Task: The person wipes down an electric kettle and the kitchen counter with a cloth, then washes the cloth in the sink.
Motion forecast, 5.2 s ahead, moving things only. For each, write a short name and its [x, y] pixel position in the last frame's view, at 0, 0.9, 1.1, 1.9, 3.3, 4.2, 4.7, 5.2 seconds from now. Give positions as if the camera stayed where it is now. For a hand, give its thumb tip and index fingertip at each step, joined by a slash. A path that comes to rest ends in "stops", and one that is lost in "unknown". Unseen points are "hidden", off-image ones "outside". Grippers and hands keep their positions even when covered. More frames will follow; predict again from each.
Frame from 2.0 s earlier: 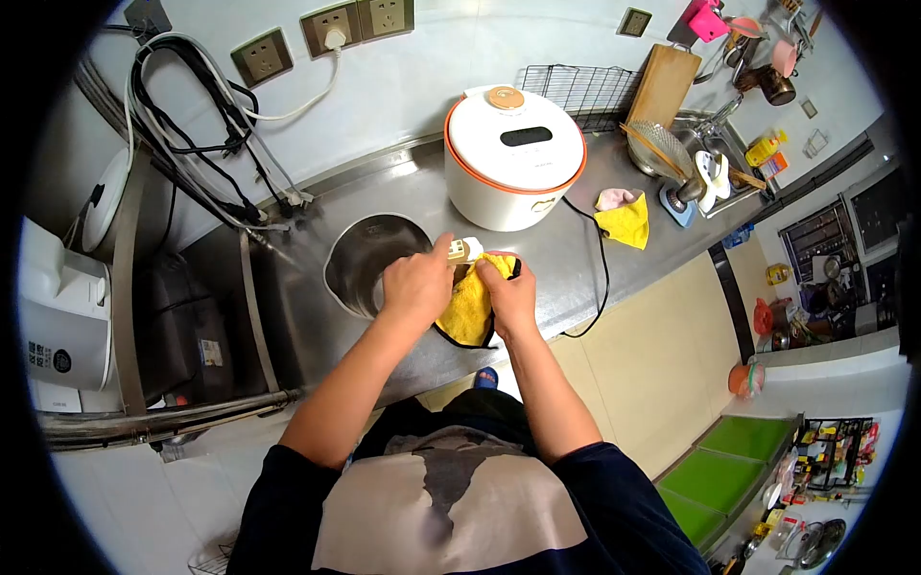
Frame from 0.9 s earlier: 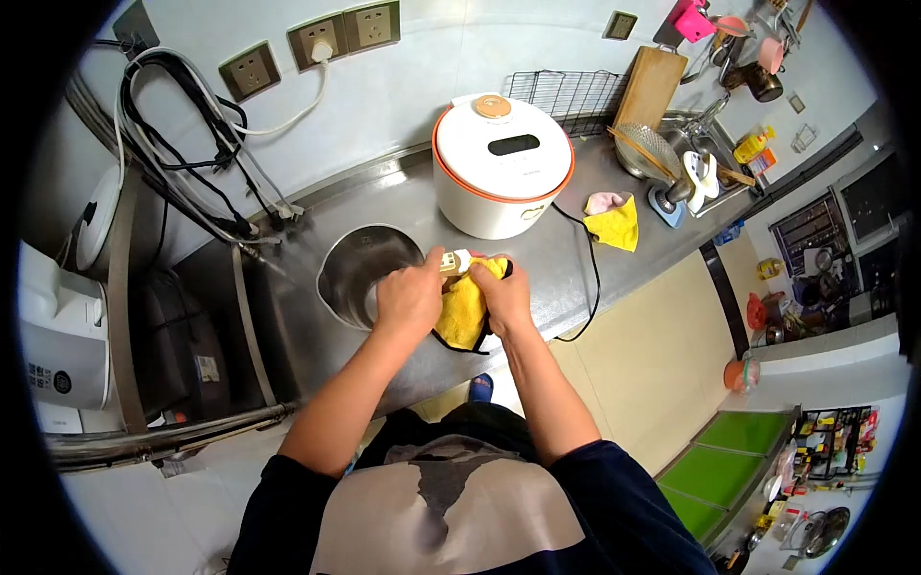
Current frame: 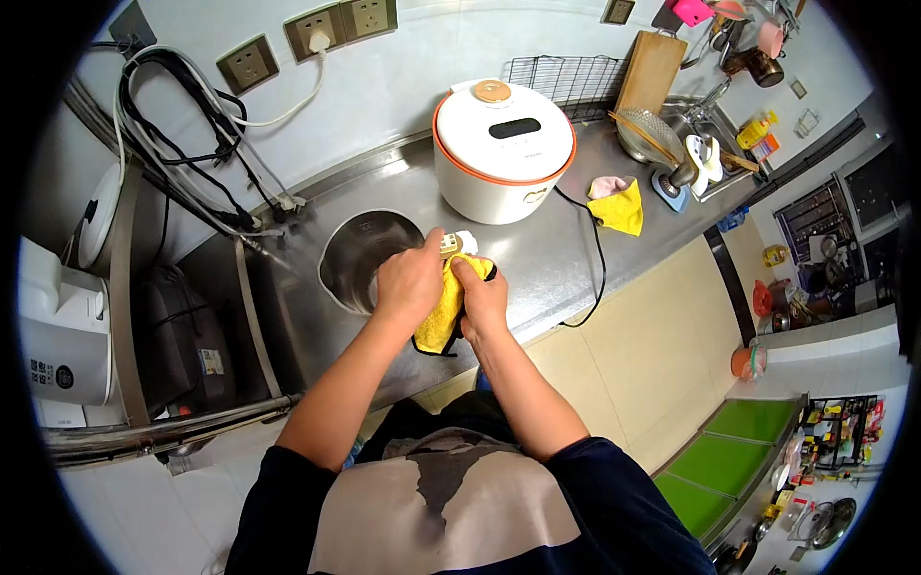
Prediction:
left hand: [437, 261]/[435, 235] [435, 265]/[438, 233] [434, 264]/[438, 232] [432, 279]/[440, 228] stops

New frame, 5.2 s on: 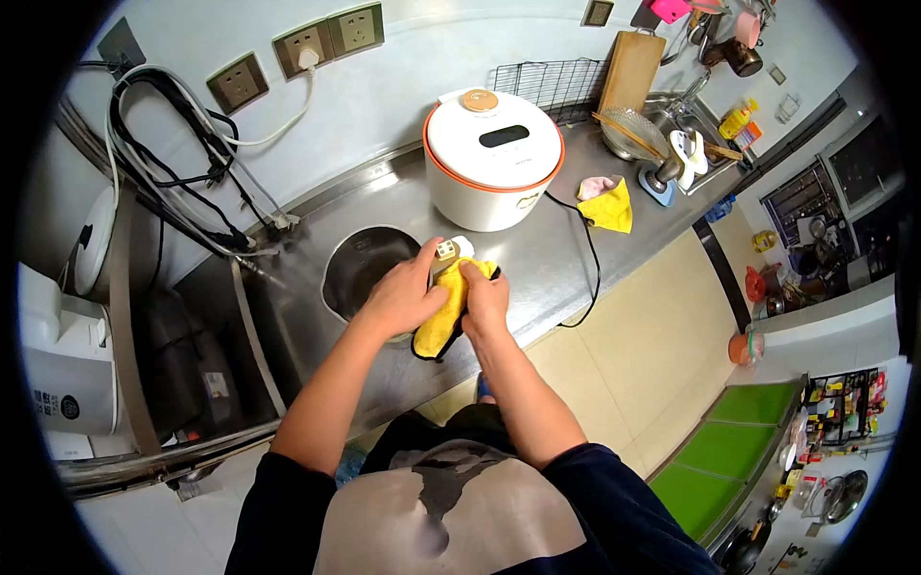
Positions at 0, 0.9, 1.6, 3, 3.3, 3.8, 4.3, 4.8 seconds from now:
yellow cloth with black trim: [445, 312] [437, 316] [475, 336] [488, 362] [442, 347] [437, 336] [420, 334] [414, 328]
left hand: [439, 289]/[432, 240] [439, 288]/[430, 238] [436, 298]/[431, 240] [368, 350]/[369, 336] [380, 335]/[371, 311] [416, 316]/[409, 304] [407, 314]/[407, 303] [405, 320]/[406, 306]
right hand: [462, 262]/[463, 261] [450, 263]/[447, 265] [498, 296]/[486, 285] [483, 339]/[484, 322] [441, 326]/[443, 309] [437, 308]/[443, 307] [427, 316]/[434, 292] [424, 319]/[437, 285]

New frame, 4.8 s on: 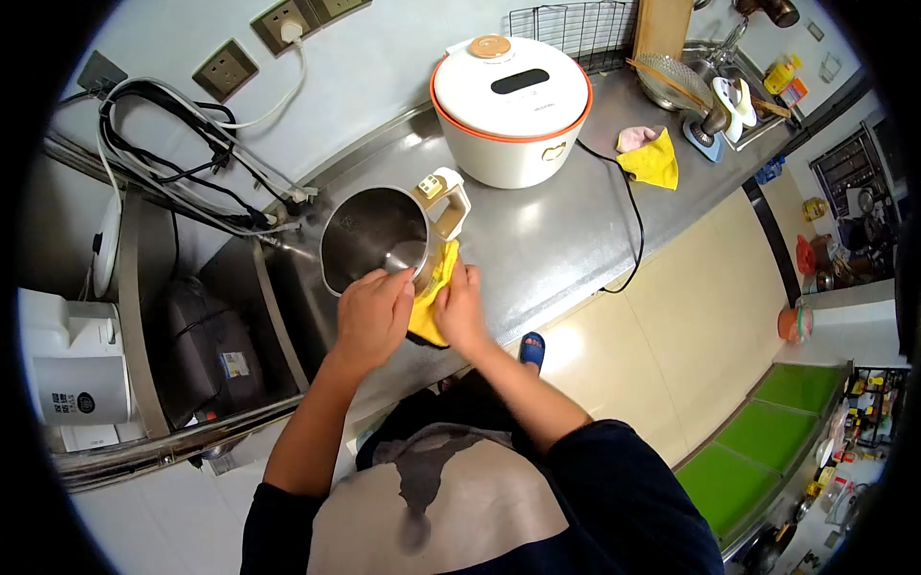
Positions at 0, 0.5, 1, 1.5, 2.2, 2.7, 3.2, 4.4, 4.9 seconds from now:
stainless steel electric kettle jug: [386, 247] [392, 245] [393, 242] [389, 240] [384, 239] [376, 240] [377, 255] [409, 243] [408, 236]
yellow cloth with black trim: [432, 298] [463, 273] [472, 268] [469, 272] [463, 288] [426, 315] [438, 350] [356, 314] [364, 299]
left hand: [409, 292]/[411, 276] [417, 276]/[406, 289] [419, 272]/[406, 286] [416, 273]/[404, 286] [419, 272]/[407, 283] [415, 275]/[408, 279] [456, 378]/[418, 326] [370, 324]/[331, 312] [372, 306]/[353, 287]
right hand: [442, 287]/[456, 250] [454, 239]/[461, 223] [459, 239]/[467, 220] [458, 241]/[465, 221] [463, 273]/[461, 248] [432, 319]/[437, 274] [443, 326]/[438, 314] [483, 238]/[494, 233] [429, 223]/[457, 195]

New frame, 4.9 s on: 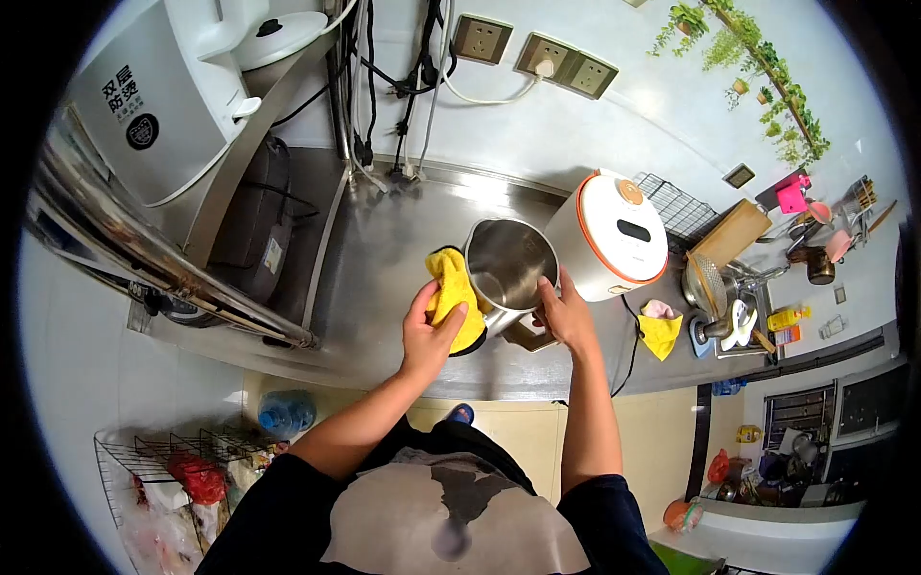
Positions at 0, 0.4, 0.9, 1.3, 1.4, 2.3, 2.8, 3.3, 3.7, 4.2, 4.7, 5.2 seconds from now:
yellow cloth with black trim: [456, 299] [458, 268] [464, 293] [450, 280] [456, 284] [470, 296] [463, 272] [453, 268] [454, 266] [444, 281] [435, 328] [408, 311]
left hand: [465, 309]/[448, 283] [451, 245]/[452, 244] [471, 306]/[462, 284] [438, 250]/[451, 258] [448, 279]/[453, 275] [468, 301]/[451, 265] [456, 255]/[457, 235] [447, 241]/[457, 247] [444, 242]/[457, 241] [441, 240]/[455, 248] [419, 298]/[429, 302] [381, 281]/[399, 277]
right hand: [541, 282]/[558, 276] [544, 279]/[545, 277] [544, 283]/[545, 272] [545, 281]/[543, 271] [545, 281]/[544, 271] [546, 280]/[544, 264] [550, 279]/[545, 262] [547, 275]/[542, 262] [548, 275]/[542, 260] [548, 268]/[544, 255] [548, 268]/[540, 252] [546, 266]/[554, 251]

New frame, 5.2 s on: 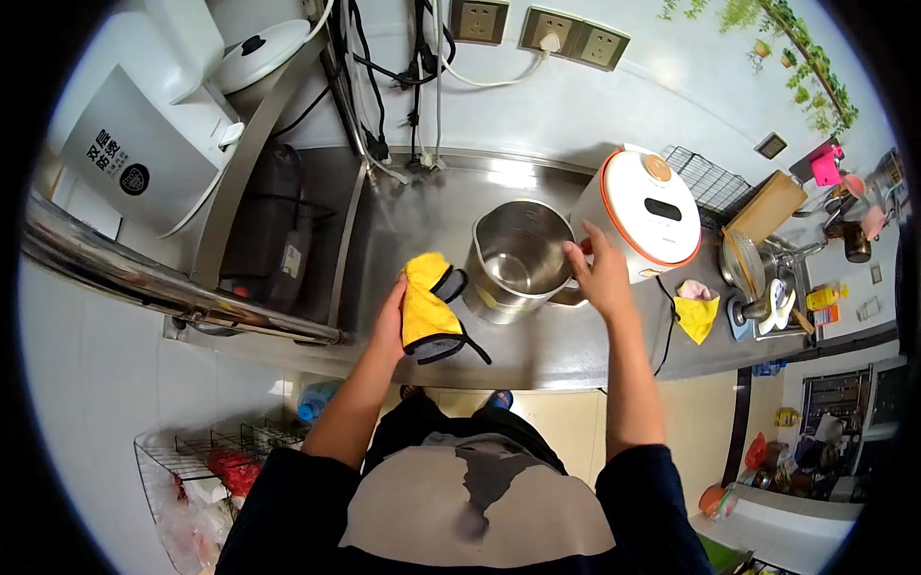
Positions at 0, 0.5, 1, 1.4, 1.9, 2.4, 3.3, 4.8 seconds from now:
stainless steel electric kettle jug: [518, 263] [527, 260] [527, 260] [527, 260] [522, 261] [495, 260] [532, 270] [555, 281]
yellow cloth with black trim: [430, 305] [426, 294] [479, 334] [522, 354] [528, 338] [544, 294] [523, 320] [564, 279]
left hand: [401, 277]/[420, 271] [403, 268]/[412, 262] [459, 326]/[474, 312] [488, 311]/[499, 308] [484, 218]/[484, 218] [451, 268]/[427, 247] [495, 325]/[504, 262] [533, 269]/[508, 271]
right hand: [568, 253]/[576, 237] [498, 320]/[509, 291] [475, 353]/[496, 309] [521, 354]/[535, 328] [530, 331]/[554, 299] [545, 294]/[556, 259] [519, 353]/[525, 311] [577, 243]/[575, 238]

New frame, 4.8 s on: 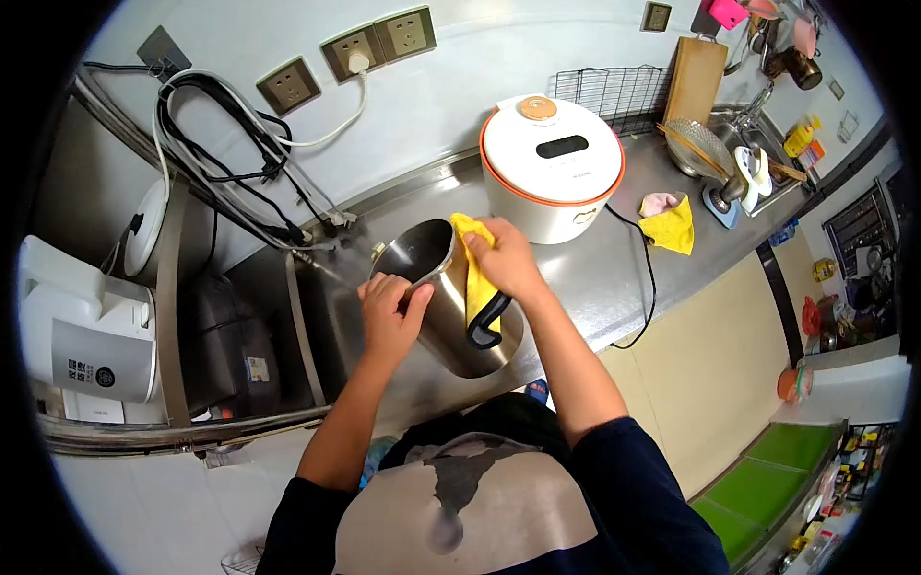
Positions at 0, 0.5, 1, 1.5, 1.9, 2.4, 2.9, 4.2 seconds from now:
yellow cloth with black trim: [479, 276] [488, 288] [482, 305] [472, 325] [449, 327] [471, 339] [497, 324] [468, 305]
left hand: [431, 287]/[410, 300] [441, 324]/[419, 331] [439, 322]/[421, 334] [413, 300]/[401, 322] [415, 305]/[403, 326] [416, 315]/[404, 333] [473, 331]/[472, 318] [445, 313]/[425, 321]
right hand: [471, 235]/[473, 230] [477, 245]/[476, 244] [482, 266]/[483, 261] [480, 309]/[486, 292] [454, 304]/[460, 286] [471, 323]/[477, 306] [504, 301]/[507, 293] [479, 273]/[477, 262]

